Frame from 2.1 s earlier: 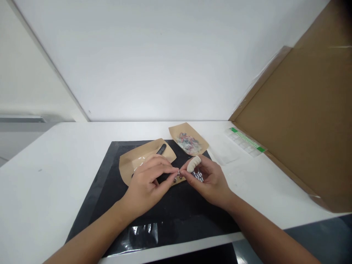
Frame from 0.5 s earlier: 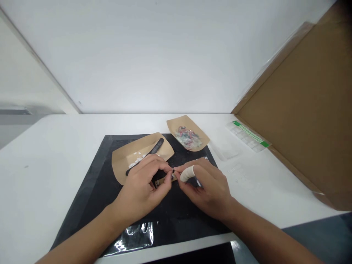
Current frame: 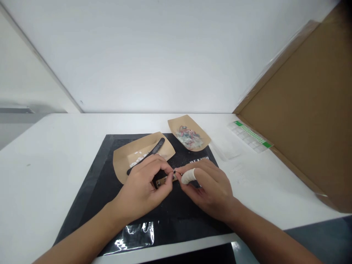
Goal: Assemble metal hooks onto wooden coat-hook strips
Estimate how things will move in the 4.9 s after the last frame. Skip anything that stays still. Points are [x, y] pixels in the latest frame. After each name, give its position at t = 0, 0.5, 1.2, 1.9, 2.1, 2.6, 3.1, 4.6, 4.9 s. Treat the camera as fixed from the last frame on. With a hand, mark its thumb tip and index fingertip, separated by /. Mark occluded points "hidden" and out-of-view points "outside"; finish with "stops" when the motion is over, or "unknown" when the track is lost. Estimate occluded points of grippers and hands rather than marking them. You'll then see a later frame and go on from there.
wooden strip with metal studs: [168, 179] [168, 179] [168, 179] [168, 179] [168, 179] [168, 179] [168, 179] [175, 180] [175, 179]
small metal peg: [174, 173] [173, 176] [172, 178] [173, 177] [176, 173] [181, 164] [183, 165] [184, 170] [185, 168]
small artificial nail tip: [173, 171] [172, 173] [171, 176] [170, 174] [168, 171] [144, 150] hidden hidden hidden
left hand: [168, 176]/[172, 177] [168, 177]/[170, 181] [169, 185]/[169, 185] [172, 182]/[170, 180] [168, 174]/[166, 175] [144, 149]/[141, 151] [146, 146]/[142, 151] [174, 185]/[170, 174] [174, 182]/[171, 175]
right hand: [181, 176]/[185, 183] [180, 180]/[184, 187] [178, 179]/[185, 184] [177, 177]/[184, 175] [179, 172]/[184, 171] [182, 162]/[186, 158] [183, 162]/[188, 158] [183, 172]/[190, 164] [186, 168]/[192, 162]

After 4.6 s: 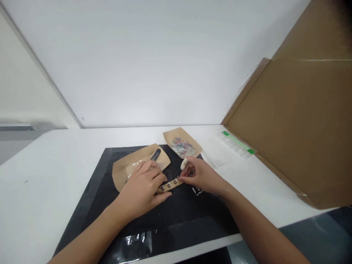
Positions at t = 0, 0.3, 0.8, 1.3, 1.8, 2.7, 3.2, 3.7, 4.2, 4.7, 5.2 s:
small metal peg: [179, 178] [180, 176] [180, 178] [179, 177] [182, 181] [182, 180] [182, 183] [182, 185] [185, 186] stops
left hand: [170, 192]/[166, 182] [170, 189]/[167, 183] [170, 188]/[166, 184] [169, 188]/[165, 185] [169, 188]/[165, 184] [164, 190]/[164, 182] [164, 191]/[163, 183] [165, 189]/[163, 185] [170, 198]/[167, 188] [178, 196]/[170, 179] [170, 181]/[167, 175]
right hand: [178, 179]/[184, 171] [180, 175]/[186, 170] [181, 177]/[185, 174] [180, 174]/[183, 173] [187, 178]/[188, 182] [183, 179]/[187, 180] [184, 182]/[187, 183] [185, 186]/[187, 184] [193, 154]/[194, 149] [191, 148]/[195, 148] [188, 144]/[198, 145]

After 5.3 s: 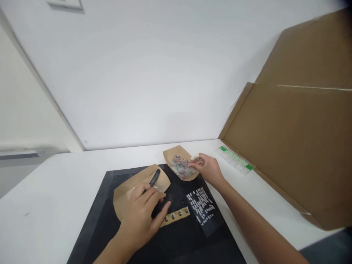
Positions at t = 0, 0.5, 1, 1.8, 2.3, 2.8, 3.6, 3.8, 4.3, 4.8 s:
clear artificial nail tip: [188, 165] [186, 181] [189, 236] [160, 184] [166, 177] [162, 181] [159, 182] [160, 179] [157, 178] [156, 177]
left hand: [165, 202]/[167, 197] [172, 216]/[183, 200] [180, 255]/[195, 247] [155, 183]/[160, 182] [149, 189]/[144, 188] [146, 185]/[147, 186] [151, 187]/[153, 193] [153, 188]/[158, 189] [151, 187]/[156, 190] [149, 186]/[155, 191]
right hand: [187, 164]/[196, 165] [190, 180]/[201, 175] [191, 233]/[199, 211] [160, 188]/[160, 181] [167, 173]/[168, 180] [166, 179]/[169, 186] [163, 180]/[167, 191] [164, 177]/[169, 186] [161, 177]/[165, 188] [161, 175]/[164, 186]

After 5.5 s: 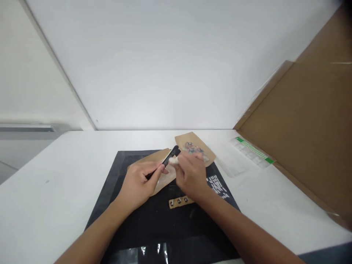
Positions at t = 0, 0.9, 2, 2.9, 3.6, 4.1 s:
left hand: [163, 166]/[168, 171] [166, 170]/[170, 167] [165, 170]/[170, 162] stops

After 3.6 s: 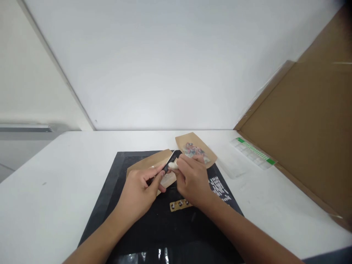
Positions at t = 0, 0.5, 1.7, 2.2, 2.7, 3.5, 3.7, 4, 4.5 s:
curved black nail file: [162, 170] [165, 169] [152, 166] [156, 168] stops
clear artificial nail tip: [169, 169] [172, 165] [180, 162] [179, 167] [177, 168] [174, 172] [173, 172] [173, 175] [174, 179]
left hand: [166, 172]/[170, 162] [167, 171]/[171, 163] [155, 164]/[161, 151] [159, 167]/[163, 158] [164, 169]/[169, 163] [172, 172]/[173, 168] [172, 172]/[171, 166] [173, 173]/[170, 165] [174, 175]/[169, 166]
right hand: [179, 160]/[182, 170] [179, 159]/[183, 170] [182, 160]/[191, 168] [180, 165]/[192, 173] [179, 167]/[188, 172] [180, 171]/[182, 173] [179, 173]/[182, 174] [176, 175]/[184, 177] [171, 186]/[183, 178]

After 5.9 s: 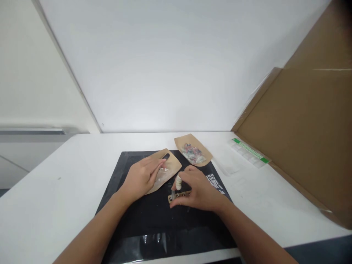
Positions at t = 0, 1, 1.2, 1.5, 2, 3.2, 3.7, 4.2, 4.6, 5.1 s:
left hand: [159, 167]/[168, 161] [163, 172]/[170, 156] [164, 173]/[170, 161] [163, 173]/[170, 162] [164, 170]/[170, 157] [171, 207]/[175, 198] [172, 204]/[175, 199] [170, 204]/[175, 198] [171, 204]/[173, 194] [160, 200]/[161, 195]
right hand: [170, 209]/[177, 191] [167, 210]/[175, 192] [167, 210]/[175, 193] [167, 211]/[177, 194] [168, 213]/[178, 192] [182, 176]/[189, 179] [180, 180]/[187, 183] [180, 178]/[187, 181] [180, 178]/[187, 181] [183, 174]/[189, 177]

